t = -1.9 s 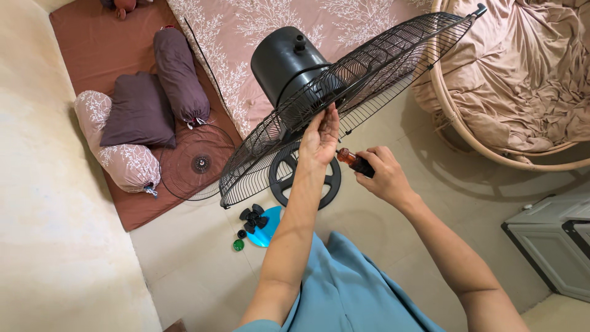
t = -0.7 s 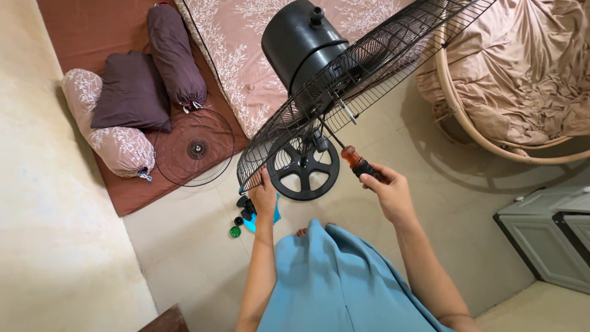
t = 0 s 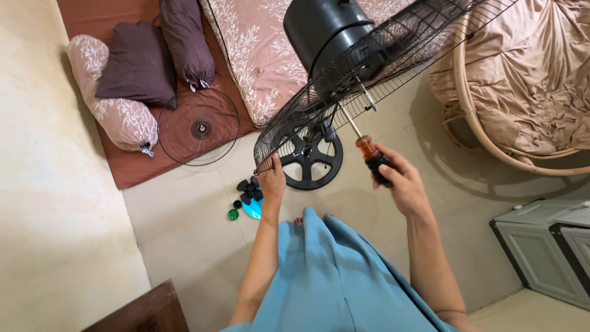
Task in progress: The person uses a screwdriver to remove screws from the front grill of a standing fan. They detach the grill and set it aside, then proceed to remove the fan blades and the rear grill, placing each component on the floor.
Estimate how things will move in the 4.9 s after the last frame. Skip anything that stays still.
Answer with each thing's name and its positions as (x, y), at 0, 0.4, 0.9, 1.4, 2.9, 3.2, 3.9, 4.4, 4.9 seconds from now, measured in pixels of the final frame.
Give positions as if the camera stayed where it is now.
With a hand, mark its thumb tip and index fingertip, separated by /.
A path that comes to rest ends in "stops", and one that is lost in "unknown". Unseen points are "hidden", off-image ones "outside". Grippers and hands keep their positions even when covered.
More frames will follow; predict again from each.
orange and black screwdriver: (366, 146) (374, 146) (380, 144) (377, 142) (409, 166) (446, 165) (529, 61) (553, 24) (554, 34)
black wire rear fan grill: (360, 69) (367, 73) (370, 77) (367, 67) (370, 66) (370, 66) (365, 69) (338, 78) (322, 61)
left hand: (276, 157)/(276, 153) (282, 156)/(283, 155) (281, 155)/(282, 152) (282, 155)/(280, 158) (326, 130)/(333, 134) (369, 103)/(373, 99) (370, 80)/(366, 82) (360, 84)/(354, 79) (351, 68)/(346, 68)
right hand: (376, 170)/(376, 148) (370, 169)/(391, 151) (380, 169)/(394, 148) (385, 168)/(392, 146) (415, 194)/(408, 167) (418, 166)/(427, 162) (485, 53)/(518, 41) (495, 27)/(519, 29) (497, 32)/(521, 39)

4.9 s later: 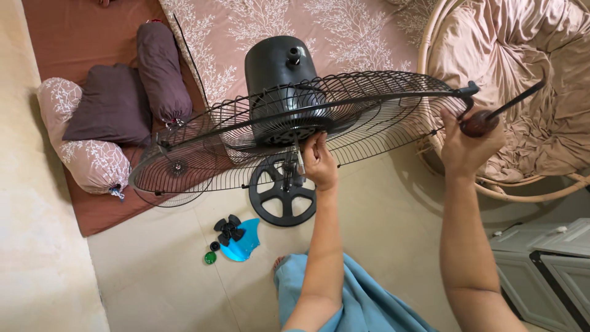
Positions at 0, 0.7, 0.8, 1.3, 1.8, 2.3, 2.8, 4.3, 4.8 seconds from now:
orange and black screwdriver: (490, 117) (487, 135) (488, 134) (472, 142) (469, 155) (473, 154) (457, 159) (465, 186) (501, 173)
black wire rear fan grill: (295, 127) (295, 126) (296, 125) (290, 103) (297, 88) (294, 111) (294, 110) (308, 100) (310, 139)
left hand: (322, 135)/(317, 134) (321, 137)/(319, 134) (322, 137)/(322, 134) (311, 125)/(318, 117) (315, 117)/(316, 109) (322, 127)/(318, 125) (323, 126)/(318, 122) (332, 122)/(328, 118) (335, 156)/(329, 154)
right hand: (445, 111)/(465, 119) (444, 125)/(464, 134) (445, 125)/(465, 133) (441, 125)/(461, 133) (443, 135)/(460, 142) (445, 132)/(465, 139) (442, 132)/(459, 140) (447, 151)/(461, 161) (466, 151)/(487, 158)

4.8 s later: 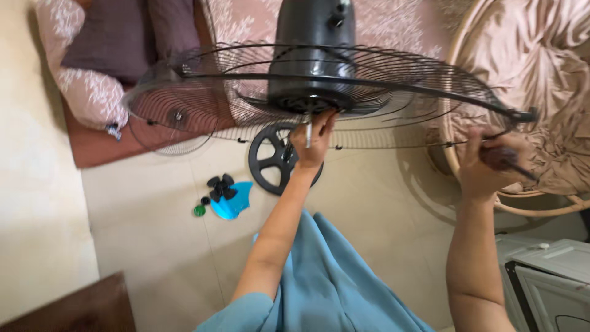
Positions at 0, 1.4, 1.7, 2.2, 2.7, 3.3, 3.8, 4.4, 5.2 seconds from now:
orange and black screwdriver: (504, 160) (176, 325) (195, 280) (196, 265) (199, 266) (242, 265) (310, 216) (317, 186) (322, 185)
black wire rear fan grill: (313, 97) hidden hidden hidden hidden (289, 127) (289, 127) (285, 123) (287, 129)
left hand: (336, 116)/(331, 111) outside/(184, 325) (176, 325)/(188, 315) outside/(195, 326) (151, 311)/(162, 301) (189, 242)/(203, 237) (268, 161)/(285, 159) (284, 136)/(302, 139) (288, 137)/(306, 138)
right hand: (474, 133)/(494, 142) outside/(181, 329) (192, 293)/(195, 289) (196, 276)/(196, 271) (192, 279)/(197, 273) (239, 277)/(242, 259) (308, 230)/(319, 216) (316, 198)/(326, 185) (320, 199)/(330, 184)

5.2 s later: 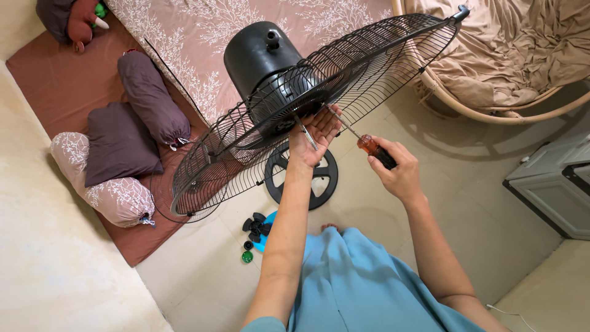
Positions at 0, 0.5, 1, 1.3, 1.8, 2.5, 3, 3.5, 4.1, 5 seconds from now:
orange and black screwdriver: (367, 144) (371, 138) (378, 131) (379, 118) (386, 115) (378, 115) (353, 122) (393, 145) (387, 183) (269, 293)
black wire rear fan grill: (306, 109) (302, 109) (315, 101) (328, 109) (333, 106) (324, 113) (303, 121) (305, 111) (333, 83) (333, 83)
left hand: (311, 113)/(329, 106) (313, 129)/(329, 103) (316, 125)/(329, 99) (313, 112)/(322, 102) (321, 119)/(323, 102) (318, 138)/(325, 100) (310, 156)/(339, 127) (291, 125)/(326, 124) (309, 147)/(323, 140) (274, 320)/(279, 312)
right hand: (371, 159)/(375, 138) (371, 158)/(383, 132) (393, 152)/(388, 123) (385, 144)/(389, 108) (397, 133)/(403, 99) (395, 114)/(389, 108) (386, 122)/(370, 118) (397, 154)/(405, 141) (365, 188)/(377, 184) (273, 306)/(272, 298)

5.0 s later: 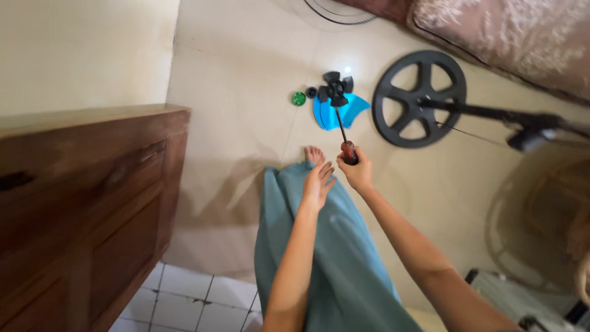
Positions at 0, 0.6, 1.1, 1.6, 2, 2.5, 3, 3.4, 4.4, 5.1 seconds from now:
orange and black screwdriver: (347, 145) (314, 113) (328, 128) (413, 170) (522, 255) outside outside outside outside outside
left hand: (319, 164)/(324, 158) (276, 156)/(281, 150) (280, 157)/(286, 150) (310, 134)/(324, 127) (461, 148)/(480, 155) outside outside outside outside outside
right hand: (339, 159)/(343, 151) (309, 122)/(314, 118) (321, 136)/(327, 133) (405, 176)/(403, 171) (509, 264)/(519, 254) outside outside outside outside outside

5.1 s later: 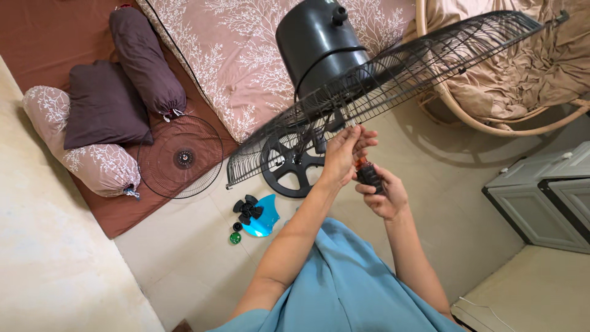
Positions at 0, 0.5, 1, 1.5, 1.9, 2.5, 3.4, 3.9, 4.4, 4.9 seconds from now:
left hand: (356, 126)/(363, 130) (355, 125)/(363, 128) (355, 123)/(363, 125) (355, 121)/(363, 124) stops
right hand: (374, 168)/(362, 161) (371, 166)/(356, 163) (383, 163)/(364, 156) (369, 168)/(359, 156) (356, 174)/(364, 154) (359, 167)/(366, 152) (373, 169)/(362, 162) (379, 165)/(364, 154) (361, 166)/(361, 156) (354, 176)/(361, 160)

